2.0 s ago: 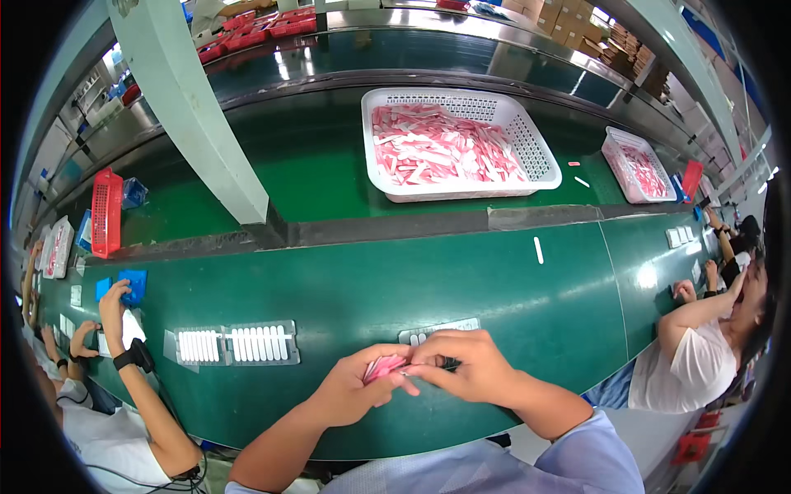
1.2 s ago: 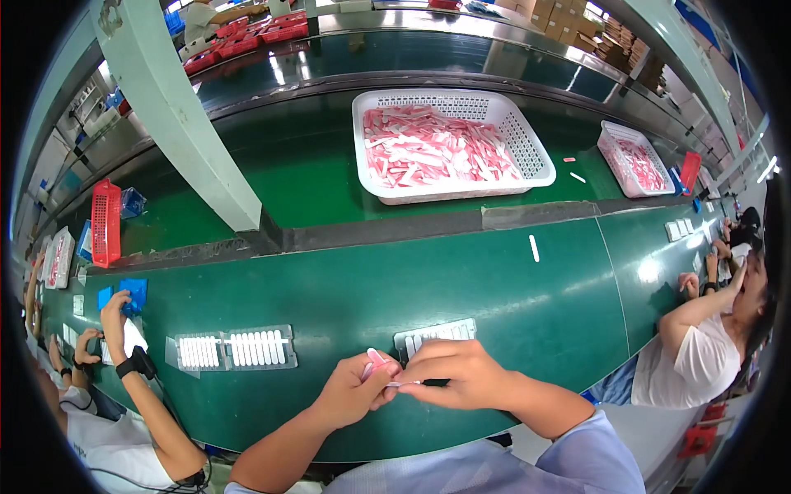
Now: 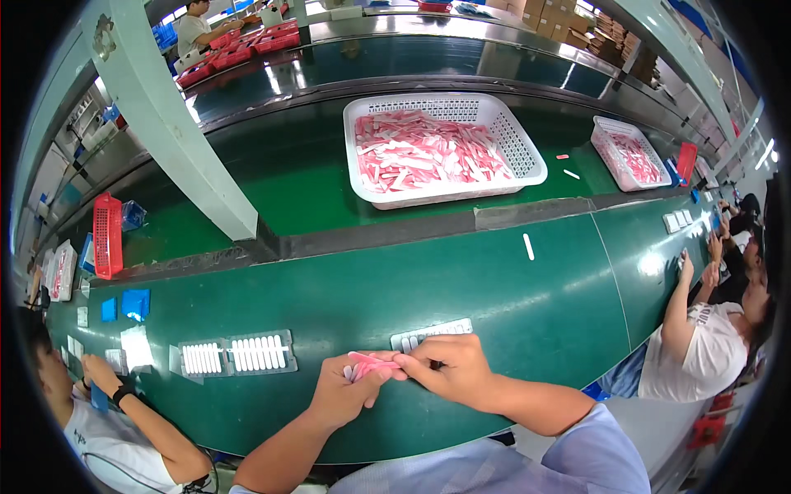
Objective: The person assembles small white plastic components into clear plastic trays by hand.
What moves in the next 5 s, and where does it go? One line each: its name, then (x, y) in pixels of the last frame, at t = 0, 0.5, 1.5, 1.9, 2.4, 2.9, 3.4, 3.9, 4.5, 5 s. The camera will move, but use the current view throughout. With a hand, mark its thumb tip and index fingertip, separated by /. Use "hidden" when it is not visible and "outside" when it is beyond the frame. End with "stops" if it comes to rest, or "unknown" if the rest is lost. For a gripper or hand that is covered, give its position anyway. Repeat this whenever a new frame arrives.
bunch of pink and white plastic strips: (370, 364) (372, 362) (379, 373) (370, 362) (356, 346) (357, 346) (362, 348) (363, 355) stops
pink and white plastic strip: hidden hidden (408, 352) (400, 352) (411, 341) (433, 345) (424, 350) hidden hidden hidden
pink and white plastic strip: hidden hidden hidden hidden hidden hidden hidden (420, 334) (433, 331) (437, 345)
left hand: (387, 370)/(400, 368) (384, 363)/(398, 357) (392, 366)/(405, 381) (383, 356)/(392, 362) (364, 339)/(369, 350) (370, 344)/(373, 351) (372, 347)/(376, 355) (381, 356)/(389, 358) stops
right hand: (401, 360)/(413, 365) (404, 361)/(411, 360) (430, 342)/(423, 343) (415, 341)/(413, 352) (432, 343)/(427, 331) (444, 344)/(444, 339) (429, 347)/(412, 299) (432, 323)/(426, 326) (438, 333)/(432, 318) (441, 346)/(429, 322)

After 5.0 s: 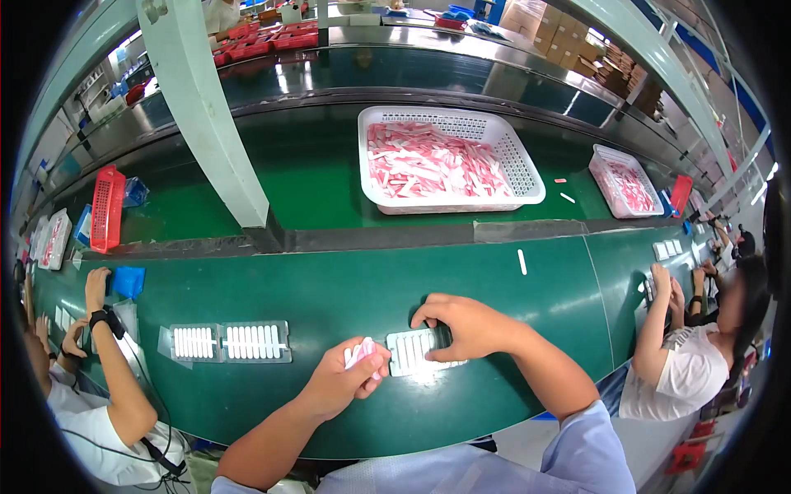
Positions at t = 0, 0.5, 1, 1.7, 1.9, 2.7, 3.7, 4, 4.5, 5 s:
bunch of pink and white plastic strips: (360, 353) (380, 379) (377, 379) (381, 383) (383, 391) (380, 373) (378, 370) (381, 379) (384, 372) (382, 370)
pink and white plastic strip: hidden hidden hidden (406, 372) (404, 383) (452, 326) (434, 349) hidden hidden hidden
pink and white plastic strip: hidden hidden hidden hidden hidden hidden hidden (416, 351) (445, 345) (443, 350)
left hand: (381, 355)/(388, 357) (402, 394)/(405, 389) (403, 387)/(400, 397) (388, 371)/(410, 373) (395, 373)/(416, 384) (389, 367)/(405, 372) (387, 366)/(404, 368) (395, 374)/(410, 376) stops
right hand: (433, 349)/(423, 325) (413, 393)/(392, 372) (413, 383)/(401, 373) (424, 369)/(424, 371) (423, 373)/(420, 374) (469, 319)/(464, 323) (433, 355)/(426, 317) (427, 345)/(426, 343) (451, 378)/(454, 354) (448, 372)/(451, 355)

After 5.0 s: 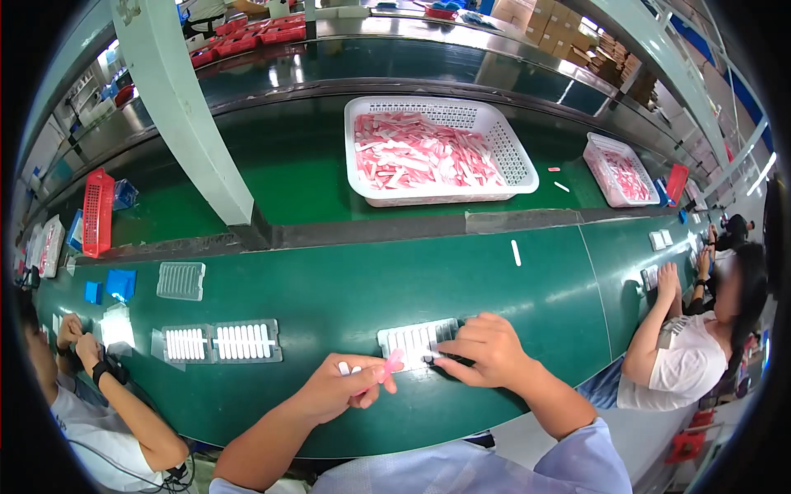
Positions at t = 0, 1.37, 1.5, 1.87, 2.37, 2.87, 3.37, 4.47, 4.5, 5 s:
bunch of pink and white plastic strips: (374, 367) (388, 384) (386, 380) (385, 378) (384, 377) (417, 415) (407, 411) (406, 404) (408, 407) (364, 491)
clear plastic slotted tray: (419, 345) (419, 345) (419, 345) (419, 345) (424, 356) (349, 330) (312, 331) (312, 331) (312, 331) (296, 330)
clear tray filled with white strips: (246, 341) (246, 341) (246, 341) (246, 341) (246, 341) (246, 341) (246, 341) (246, 341) (246, 341) (230, 342)
pink and white plastic strip: (436, 345) (460, 333) (452, 335) (451, 343) hidden hidden hidden hidden hidden hidden
left hand: (383, 370)/(400, 370) (400, 387)/(412, 387) (398, 382)/(412, 384) (395, 378)/(406, 390) (392, 382)/(408, 383) (418, 420)/(437, 422) (413, 420)/(428, 425) (414, 414)/(428, 415) (413, 416)/(427, 416) outside/(388, 492)
right hand: (442, 368)/(444, 350) (468, 333)/(466, 332) (461, 336)/(461, 338) (455, 346)/(443, 310) (452, 383)/(442, 346) (388, 358)/(370, 311) outside (428, 388)/(406, 332) (410, 377)/(385, 314) (335, 352)/(313, 297)

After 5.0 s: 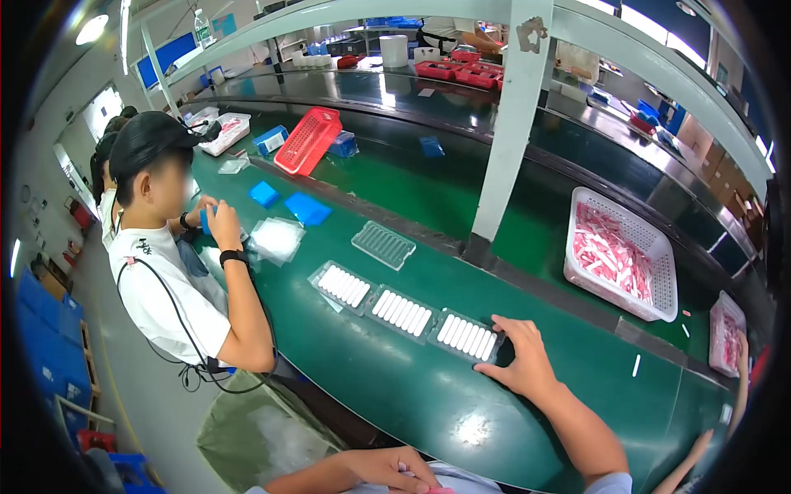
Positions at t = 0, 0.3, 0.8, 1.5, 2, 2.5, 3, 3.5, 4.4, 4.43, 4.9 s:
bunch of pink and white plastic strips: (426, 485) (406, 475) (393, 470) (456, 411) (483, 427) (473, 441) (492, 427) (491, 425) (495, 419) (495, 419) (491, 412)
clear plastic slotted tray: (467, 337) (420, 316) stops
clear plastic slotted tray: (383, 245) (383, 245) (384, 244) (540, 417) (536, 407) stops
clear tray filled with white strips: (403, 314) (357, 293) stops
clear tray filled with white strips: (344, 287) (309, 268) stops
pink and white plastic strip: hidden hidden hidden hidden hidden hidden hidden hidden (519, 415) (518, 415) (549, 393)
left hand: (430, 492)/outside outside outside (464, 411)/(466, 419) (491, 428)/(497, 436) (487, 438)/(487, 453) (503, 429)/(506, 438) (503, 426)/(506, 435) (496, 421)/(504, 427) stops
right hand: (481, 370)/(497, 320) (436, 349)/(447, 300) (384, 267)/(399, 232) (546, 440)/(564, 402) (512, 434)/(516, 413) (500, 438)/(496, 434) (518, 430)/(524, 419) (522, 424)/(523, 421) (532, 414)/(530, 414) (531, 414)/(530, 414) (565, 396)/(560, 405)

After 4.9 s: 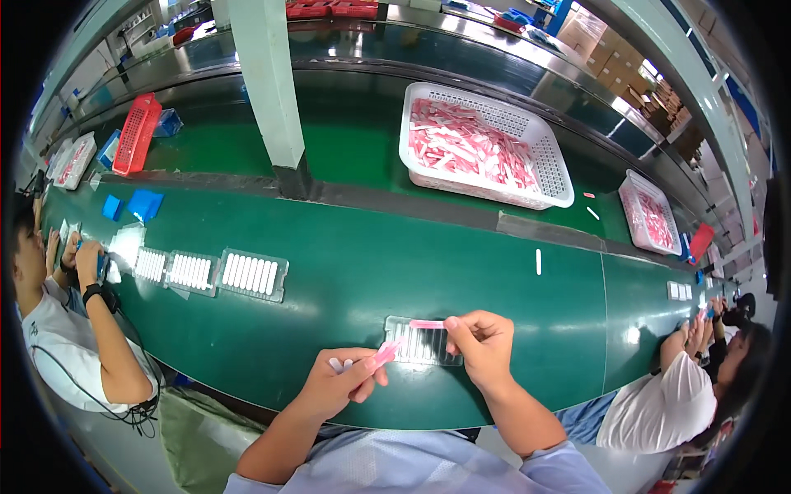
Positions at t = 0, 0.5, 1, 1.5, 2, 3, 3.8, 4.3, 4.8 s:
bunch of pink and white plastic strips: (371, 359) (349, 367) (363, 377) (352, 370) (360, 376) (378, 377) (393, 376) (389, 362) (391, 371)
pink and white plastic strip: (426, 324) (388, 345) (397, 335) stops
pink and white plastic strip: hidden hidden (389, 363) (406, 337) stops
left hand: (375, 363)/(392, 368) (348, 369)/(367, 365) (366, 380)/(381, 382) (358, 370)/(373, 369) (368, 376)/(385, 373) (393, 379)/(411, 364) (408, 376)/(425, 366) (403, 364)/(419, 353) (406, 371)/(420, 361)
right hand: (451, 321)/(449, 332) (396, 368)/(403, 357) (394, 371)/(398, 359) (402, 361)/(412, 345) (440, 333)/(438, 334) (461, 327)/(463, 326) (457, 330)/(462, 329) (437, 338)/(445, 306) (432, 356)/(434, 346)

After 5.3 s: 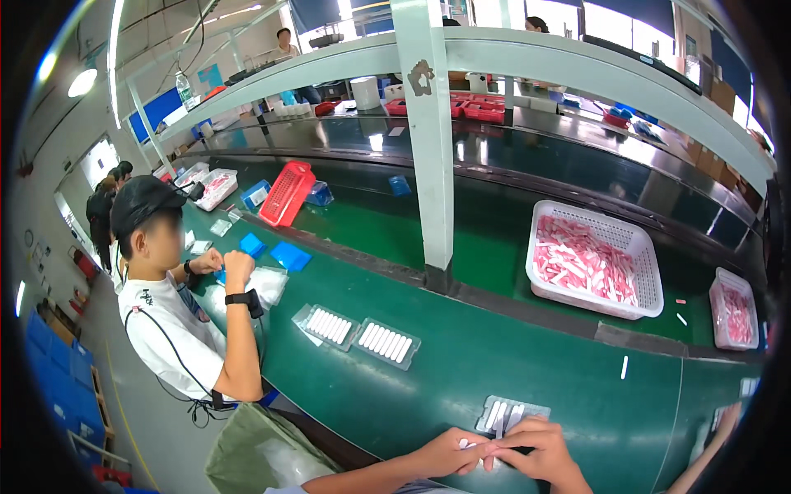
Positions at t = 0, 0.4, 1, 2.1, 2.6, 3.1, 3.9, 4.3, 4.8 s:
bunch of pink and white plastic strips: (476, 447) (477, 444) hidden (501, 439) (471, 435) (473, 450) (462, 443) (472, 442) (479, 434)
pink and white plastic strip: hidden (556, 406) (558, 391) (523, 419) hidden hidden hidden hidden hidden
pink and white plastic strip: hidden hidden hidden hidden hidden (487, 448) (527, 420) (558, 421) (535, 420)
left hand: (493, 454)/(505, 456) (492, 448)/(502, 451) (496, 444)/(495, 431) (505, 443)/(512, 425) (483, 440)/(507, 428) (492, 462)/(507, 456) (473, 451)/(492, 443) (488, 452)/(499, 454) (496, 439)/(506, 421)
right hand: (500, 451)/(502, 444) (574, 401)/(571, 412) (578, 388)/(574, 397) (534, 418)/(534, 402) (526, 430)/(521, 423) (507, 443)/(506, 438) (528, 429)/(529, 421) (567, 416)/(567, 413) (536, 422)/(541, 406)

